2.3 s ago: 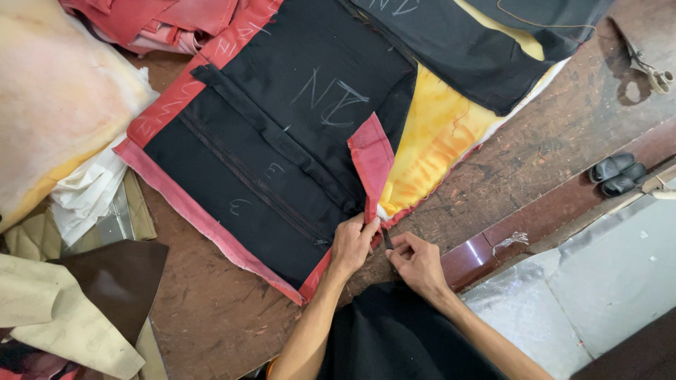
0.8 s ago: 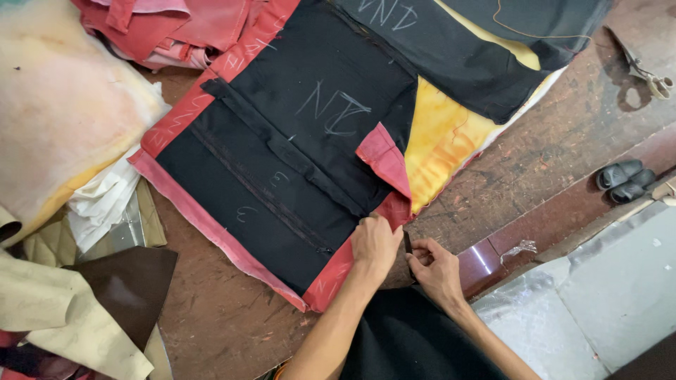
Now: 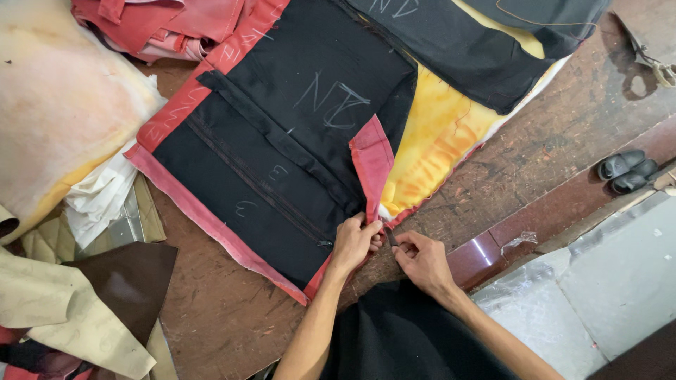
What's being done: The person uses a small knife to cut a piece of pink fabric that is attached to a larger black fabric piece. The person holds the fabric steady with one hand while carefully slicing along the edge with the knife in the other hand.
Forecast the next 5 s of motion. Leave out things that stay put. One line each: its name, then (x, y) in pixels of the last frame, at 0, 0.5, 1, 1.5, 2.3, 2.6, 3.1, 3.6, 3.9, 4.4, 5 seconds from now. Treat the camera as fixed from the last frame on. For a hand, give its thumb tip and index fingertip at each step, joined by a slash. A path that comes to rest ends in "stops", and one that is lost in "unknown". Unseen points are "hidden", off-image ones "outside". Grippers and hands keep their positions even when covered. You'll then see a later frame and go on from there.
small flat knife blade: (392, 240) (397, 246) (409, 234) (392, 230) (389, 236) (389, 236) (384, 237) (386, 237) (388, 236) (390, 237) (393, 239)
black fabric cover with pink trim and yellow foam: (333, 125) (334, 118) (305, 125) (309, 119) (308, 123) (300, 120) (302, 120) (302, 121) (296, 128) (297, 126) (302, 127)
left hand: (379, 222)/(380, 225) (376, 219)/(376, 224) (289, 295)/(253, 283) (279, 301)/(279, 295) (285, 303)/(281, 297) (281, 305)/(282, 302) (289, 304)/(285, 302) (279, 307)/(284, 304) (275, 317)/(265, 310) (277, 317)/(273, 310) (279, 316)/(277, 315)
right hand: (395, 249)/(396, 241) (401, 256)/(404, 247) (410, 232)/(410, 224) (393, 231)/(392, 222) (389, 237)/(388, 229) (391, 236)/(389, 228) (385, 239)/(383, 231) (388, 238)/(386, 230) (389, 238)/(388, 229) stops

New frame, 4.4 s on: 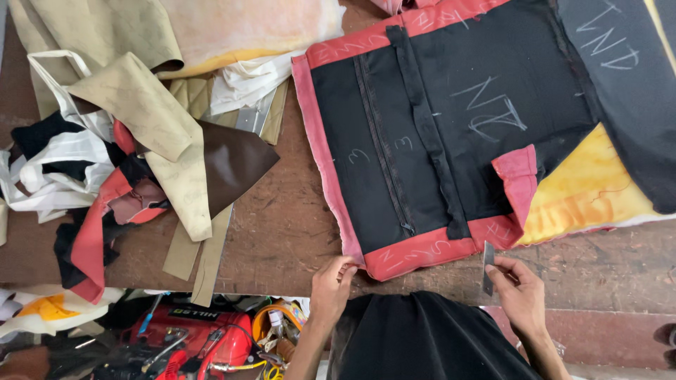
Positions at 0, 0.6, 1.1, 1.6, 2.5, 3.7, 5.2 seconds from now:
small flat knife blade: (488, 268) (492, 271) (488, 265) (512, 283) outside (550, 294) (547, 286)
black fabric cover with pink trim and yellow foam: (484, 121) (487, 125) (500, 123) (501, 119) (557, 95) (624, 150) (595, 154)
left hand: (353, 269)/(353, 261) (355, 269)/(352, 268) (418, 269)/(410, 255) (487, 250)/(473, 244) (489, 250)/(478, 238) (560, 278)/(559, 275) (542, 272)/(548, 270)
right hand: (489, 269)/(490, 260) (493, 272)/(493, 265) (491, 268)/(492, 259) (514, 286)/(515, 277) outside (549, 307)/(548, 299) (544, 297)/(550, 290)

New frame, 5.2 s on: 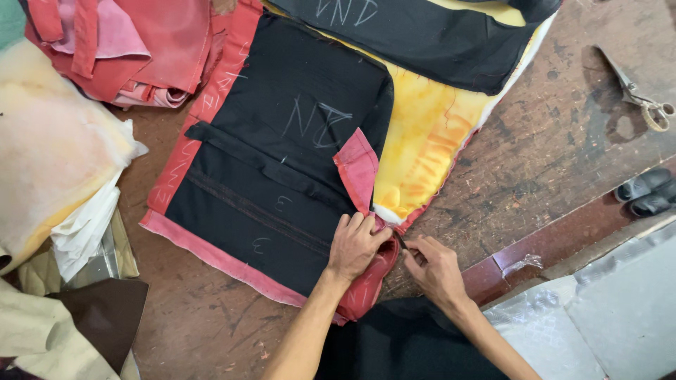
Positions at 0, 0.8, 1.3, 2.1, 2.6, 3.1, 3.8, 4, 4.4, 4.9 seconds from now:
small flat knife blade: (401, 242) (401, 247) (408, 261) (423, 251) (401, 246) (395, 207) (400, 210) (403, 206) (402, 211) (402, 213)
black fabric cover with pink trim and yellow foam: (330, 132) (322, 131) (321, 129) (334, 128) (333, 128) (325, 123) (320, 125) (317, 127) (330, 114) (333, 89)
left hand: (383, 237)/(387, 231) (380, 240)/(382, 236) (381, 243)/(385, 235) (379, 241)/(381, 236) (378, 250)/(377, 239) (380, 247)/(380, 229) (374, 240)/(375, 218) (370, 245)/(368, 218) (392, 186)/(375, 163) (376, 147)/(351, 145)
right hand: (405, 252)/(405, 243) (406, 261)/(406, 251) (412, 273)/(414, 265) (429, 262)/(430, 255) (403, 257)/(405, 247) (403, 218)/(397, 210) (385, 222)/(390, 217) (386, 216)/(392, 217) (395, 215)/(393, 205) (389, 218)/(386, 213)

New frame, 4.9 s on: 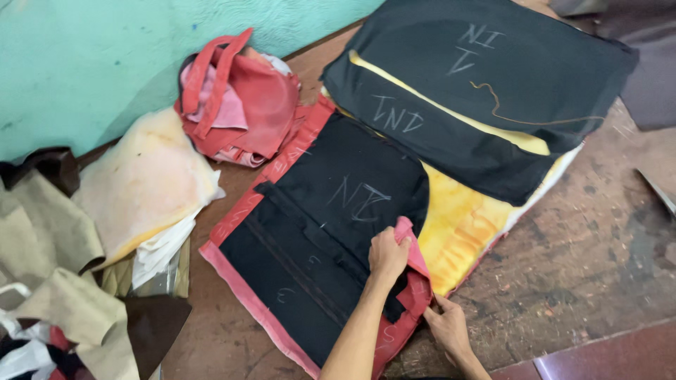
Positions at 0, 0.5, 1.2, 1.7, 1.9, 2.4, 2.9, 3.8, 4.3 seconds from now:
small flat knife blade: (435, 303) (453, 243) (442, 183) (450, 183) (450, 183) (442, 183) (327, 140) (300, 132) (297, 123)
black fabric cover with pink trim and yellow foam: (386, 185) (367, 177) (370, 160) (374, 171) (375, 172) (365, 180) (359, 166) (355, 162) (346, 145)
left hand: (411, 234)/(391, 229) (382, 243)/(364, 223) (390, 182)/(386, 188) (324, 227)/(323, 238) (310, 251)/(310, 260) (298, 292)/(294, 299) (274, 148)/(256, 156) (264, 161)/(255, 162) (260, 163)/(247, 151)
right hand: (422, 304)/(420, 299) (432, 239)/(440, 228) (424, 180)/(439, 167) (433, 180)/(447, 165) (433, 180)/(447, 166) (426, 181)/(439, 168) (332, 141)/(323, 125) (298, 137)/(294, 122) (302, 129)/(297, 124)

